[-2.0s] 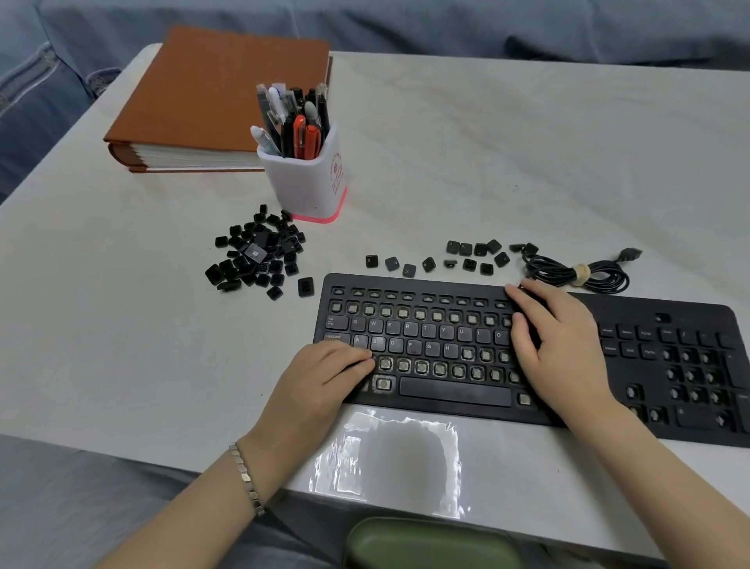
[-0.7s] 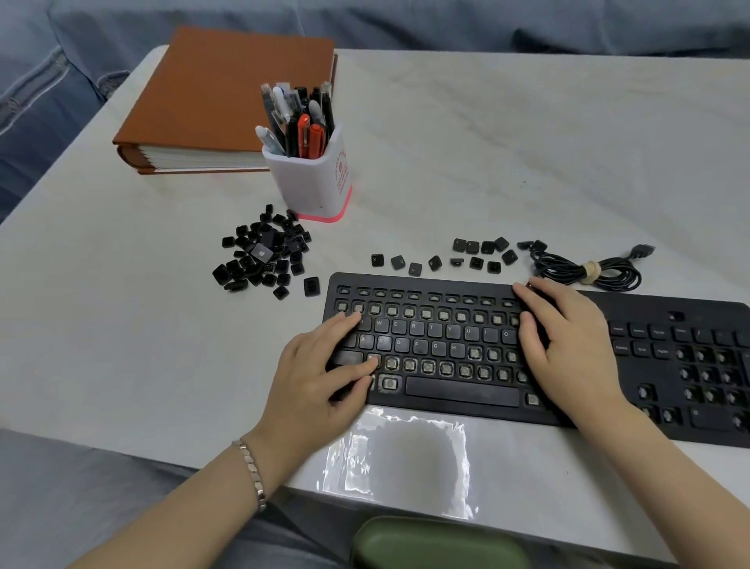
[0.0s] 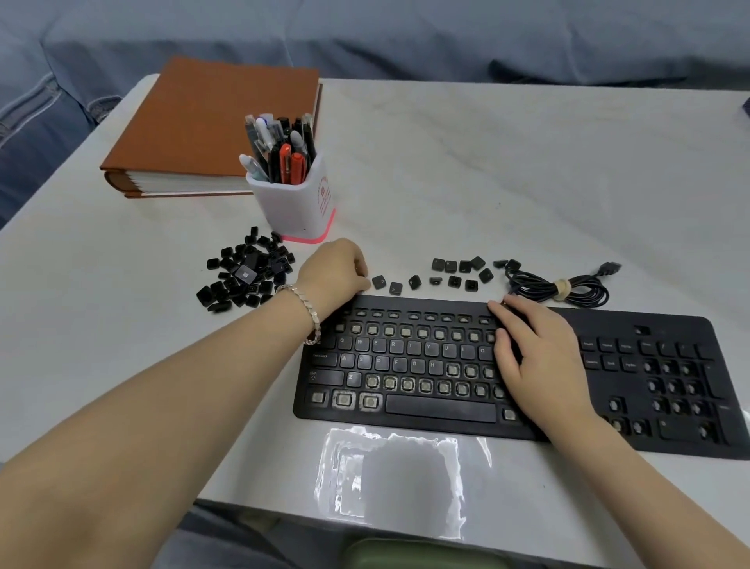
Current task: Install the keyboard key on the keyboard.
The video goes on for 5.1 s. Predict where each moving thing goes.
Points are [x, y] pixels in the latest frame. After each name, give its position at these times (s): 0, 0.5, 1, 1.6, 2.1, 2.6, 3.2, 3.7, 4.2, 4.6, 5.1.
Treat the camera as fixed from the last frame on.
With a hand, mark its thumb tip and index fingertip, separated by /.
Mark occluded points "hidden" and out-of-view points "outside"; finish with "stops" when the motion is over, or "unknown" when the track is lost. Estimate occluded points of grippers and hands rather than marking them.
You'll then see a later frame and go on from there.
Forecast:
black keycap: [361, 277] [357, 332] [360, 365] [366, 383] hidden hidden [373, 380] [373, 380] [373, 380] [373, 380] hidden
black keycap: [379, 282] [379, 282] [379, 282] [379, 282] [379, 282] [379, 282] [379, 282] [368, 266] [355, 353] [360, 373] [375, 375]
left hand: [365, 282]/[365, 277] [366, 342]/[371, 334] [371, 376]/[379, 351] [381, 384]/[381, 371] [376, 384]/[376, 376] [369, 379]/[373, 377] [380, 285]/[375, 270] [376, 274]/[377, 269] [366, 360]/[378, 341] [376, 383]/[377, 365] [381, 386]/[389, 367]

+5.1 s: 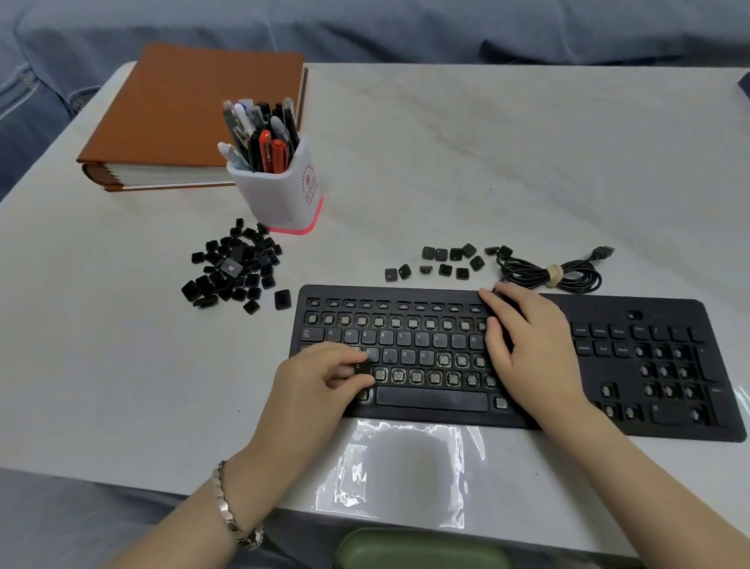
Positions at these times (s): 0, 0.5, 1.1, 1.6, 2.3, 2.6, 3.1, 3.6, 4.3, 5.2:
black keycap: [363, 367] [368, 372] [364, 371] hidden hidden hidden hidden hidden hidden [380, 374]
left hand: [370, 378]/[377, 358] [381, 380]/[383, 362] [383, 372]/[382, 358] [381, 371]/[381, 372] [376, 372]/[383, 363] [381, 372]/[391, 364] [370, 374]/[385, 363] [372, 373]/[384, 367] [357, 390]/[383, 383] [355, 320]/[350, 292]
right hand: [493, 315]/[485, 291] [493, 315]/[485, 291] [493, 314]/[485, 290] [494, 314]/[486, 290] [493, 314]/[485, 291] [493, 314]/[484, 291] [493, 314]/[485, 291] [494, 315]/[484, 291] [494, 314]/[486, 291] [432, 253]/[422, 239]

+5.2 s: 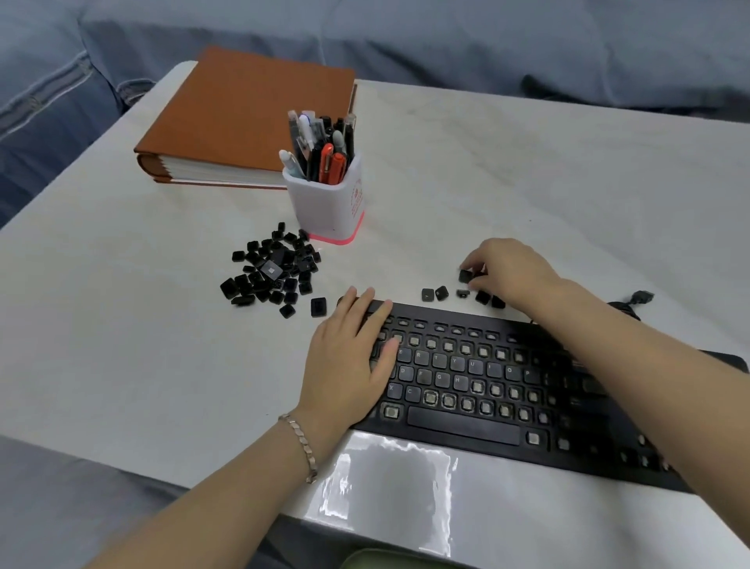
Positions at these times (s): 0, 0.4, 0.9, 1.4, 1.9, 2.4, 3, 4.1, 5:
black keycap: [465, 276] [476, 260] [511, 382] [481, 383] stops
black keycap: hidden hidden hidden hidden hidden hidden hidden [524, 389] [539, 387]
right hand: [470, 277]/[459, 263] [466, 274]/[469, 259] [499, 397]/[506, 383] [477, 391]/[470, 366] [471, 390]/[469, 371] [485, 396]/[478, 377] [477, 388]/[478, 383] [502, 400]/[508, 380] [514, 391]/[523, 371]

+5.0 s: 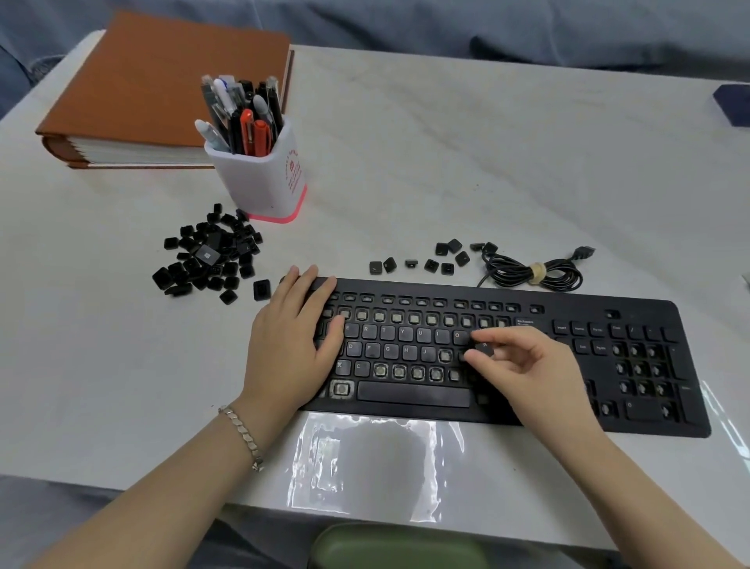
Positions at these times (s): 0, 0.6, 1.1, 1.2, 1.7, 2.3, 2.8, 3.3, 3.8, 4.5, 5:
black keycap: [483, 348] [457, 349] [448, 351] stops
black keycap: [442, 249] [442, 249] [442, 249] [442, 249] [442, 249] [442, 249] [442, 249] [439, 245] [458, 218] [477, 349] [466, 356]
left hand: [340, 313]/[332, 284] [338, 313]/[332, 284] [339, 314]/[333, 285] [338, 314]/[332, 284] [338, 314]/[332, 285] [366, 322]/[361, 292] [391, 330]/[388, 296] stops
right hand: [460, 355]/[466, 334] [449, 358]/[444, 339] [438, 363]/[435, 339] [437, 364]/[434, 341] [438, 360]/[436, 341] [451, 363]/[446, 344] [460, 311]/[452, 310] [441, 237]/[427, 227] [449, 222]/[445, 211] [472, 360]/[468, 341] [462, 362]/[455, 346]

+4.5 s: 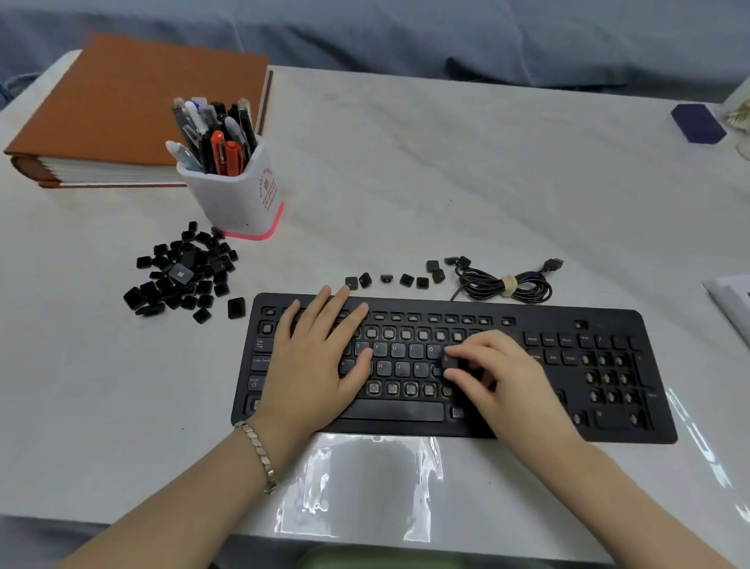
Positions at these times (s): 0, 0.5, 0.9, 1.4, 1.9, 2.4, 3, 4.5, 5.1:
black keycap: [432, 266] [432, 266] [432, 266] [432, 266] [432, 266] [432, 266] [428, 266] [485, 344] [470, 363]
black keycap: [451, 260] [451, 260] [451, 260] [451, 260] hidden hidden hidden [502, 351] [504, 365]
right hand: [445, 373]/[441, 355] [436, 375]/[429, 359] [440, 371]/[436, 357] [438, 382]/[430, 365] [439, 258]/[431, 245] [444, 252]/[437, 239] [420, 261]/[422, 251] [458, 356]/[462, 325] [449, 380]/[453, 356]

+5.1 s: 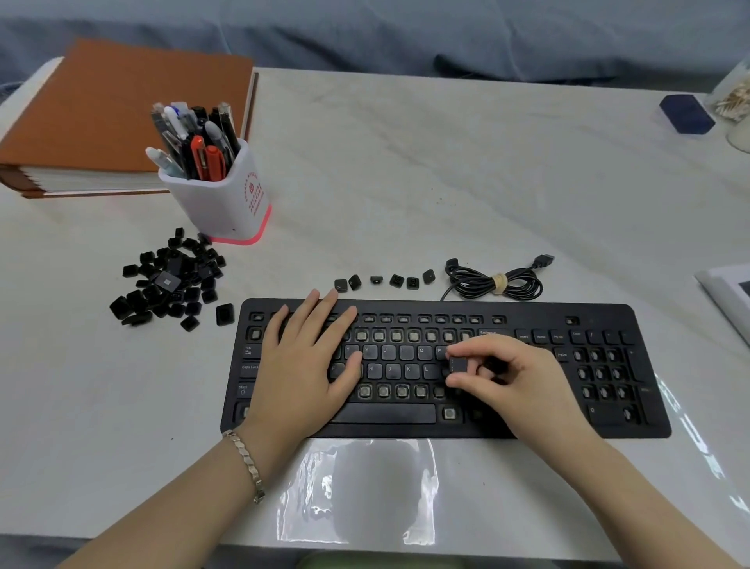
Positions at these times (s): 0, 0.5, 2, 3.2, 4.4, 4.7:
right hand: [440, 381]/[442, 357] [450, 383]/[448, 365] [447, 376]/[442, 361] [490, 376]/[457, 344] [490, 361]/[481, 364] [472, 389]/[479, 358]

